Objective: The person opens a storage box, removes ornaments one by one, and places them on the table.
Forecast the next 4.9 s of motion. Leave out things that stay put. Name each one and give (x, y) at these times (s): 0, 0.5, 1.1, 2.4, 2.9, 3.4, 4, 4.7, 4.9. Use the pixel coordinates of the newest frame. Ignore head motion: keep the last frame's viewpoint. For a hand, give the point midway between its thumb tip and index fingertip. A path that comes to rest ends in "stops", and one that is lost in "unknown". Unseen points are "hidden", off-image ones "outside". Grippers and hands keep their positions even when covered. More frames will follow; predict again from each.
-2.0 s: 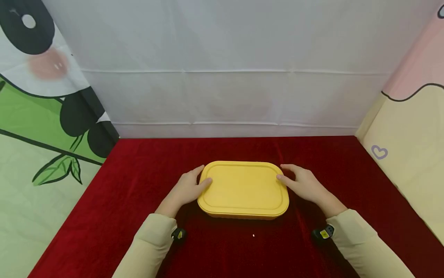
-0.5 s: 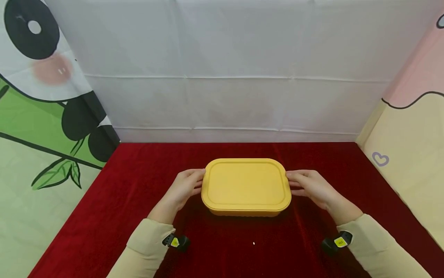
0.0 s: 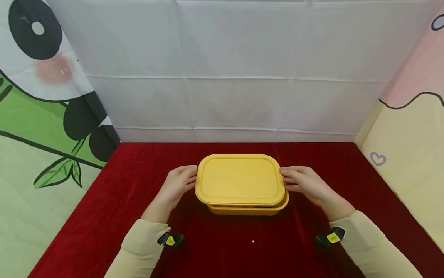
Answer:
yellow plastic box lid: (240, 180) (229, 180) (212, 182) (177, 194) (165, 193) (154, 191) (151, 198) stops
left hand: (191, 167) (178, 166) (165, 166) (136, 173) (124, 177) unknown
right hand: (273, 170) (265, 170) (250, 171) (212, 187) (197, 186) (182, 183) (169, 191) (168, 196) (168, 195)

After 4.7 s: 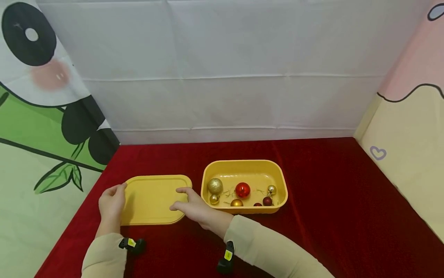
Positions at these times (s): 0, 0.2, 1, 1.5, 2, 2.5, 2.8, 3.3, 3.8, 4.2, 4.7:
large shiny red ball ornament: (242, 190) (242, 190) (242, 190) (242, 190) (242, 190) (242, 190) (242, 189) (242, 188) (245, 183) (251, 178) (260, 169)
left hand: (116, 183) (123, 179) (175, 172) (194, 172) (200, 172) stops
right hand: (167, 197) (167, 196) (196, 189) (217, 187) (232, 186) (234, 188) (234, 188) (235, 188) (237, 182) (243, 176) (254, 168)

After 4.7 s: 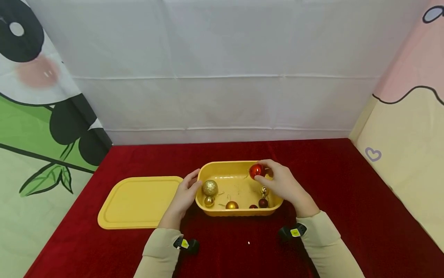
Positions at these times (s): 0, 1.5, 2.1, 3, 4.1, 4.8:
large shiny red ball ornament: (257, 171) (289, 167) (296, 169) (306, 169) (312, 178) (311, 177)
right hand: (250, 170) (283, 166) (291, 168) (301, 170) (306, 177) (303, 175)

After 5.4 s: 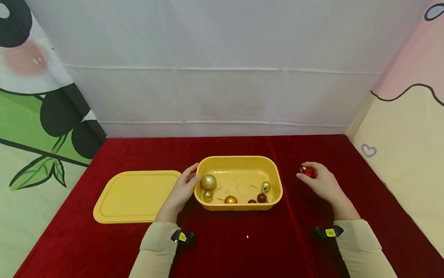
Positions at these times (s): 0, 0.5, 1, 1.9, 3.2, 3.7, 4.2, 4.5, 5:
right hand: (293, 169) (282, 169) (268, 168) (242, 173) (212, 178) (204, 179) stops

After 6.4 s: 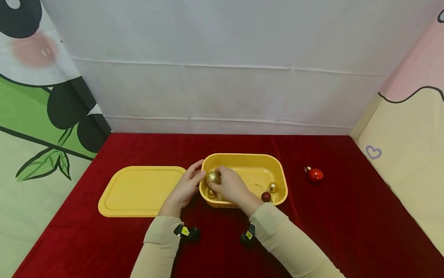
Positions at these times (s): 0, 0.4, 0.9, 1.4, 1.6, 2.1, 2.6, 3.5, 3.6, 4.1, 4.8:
large gold glitter ball ornament: (212, 178) (216, 175) (227, 167) (239, 166) (243, 167) (255, 167) (269, 164) (284, 164) (285, 165) (295, 161) (314, 157)
right hand: (206, 178) (209, 174) (219, 166) (231, 166) (235, 167) (246, 168) (260, 162) (275, 162) (277, 162) (288, 160) (306, 154)

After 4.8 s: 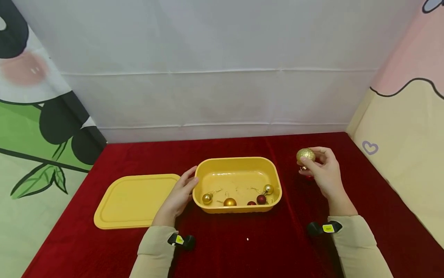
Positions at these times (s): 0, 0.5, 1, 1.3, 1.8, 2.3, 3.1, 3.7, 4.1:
large gold glitter ball ornament: (305, 158) (319, 155) (327, 158) (328, 163) (326, 168) (320, 171) (314, 165) stops
right hand: (299, 154) (312, 151) (318, 153) (320, 158) (316, 161) (312, 164) (305, 164) (285, 168) (274, 172)

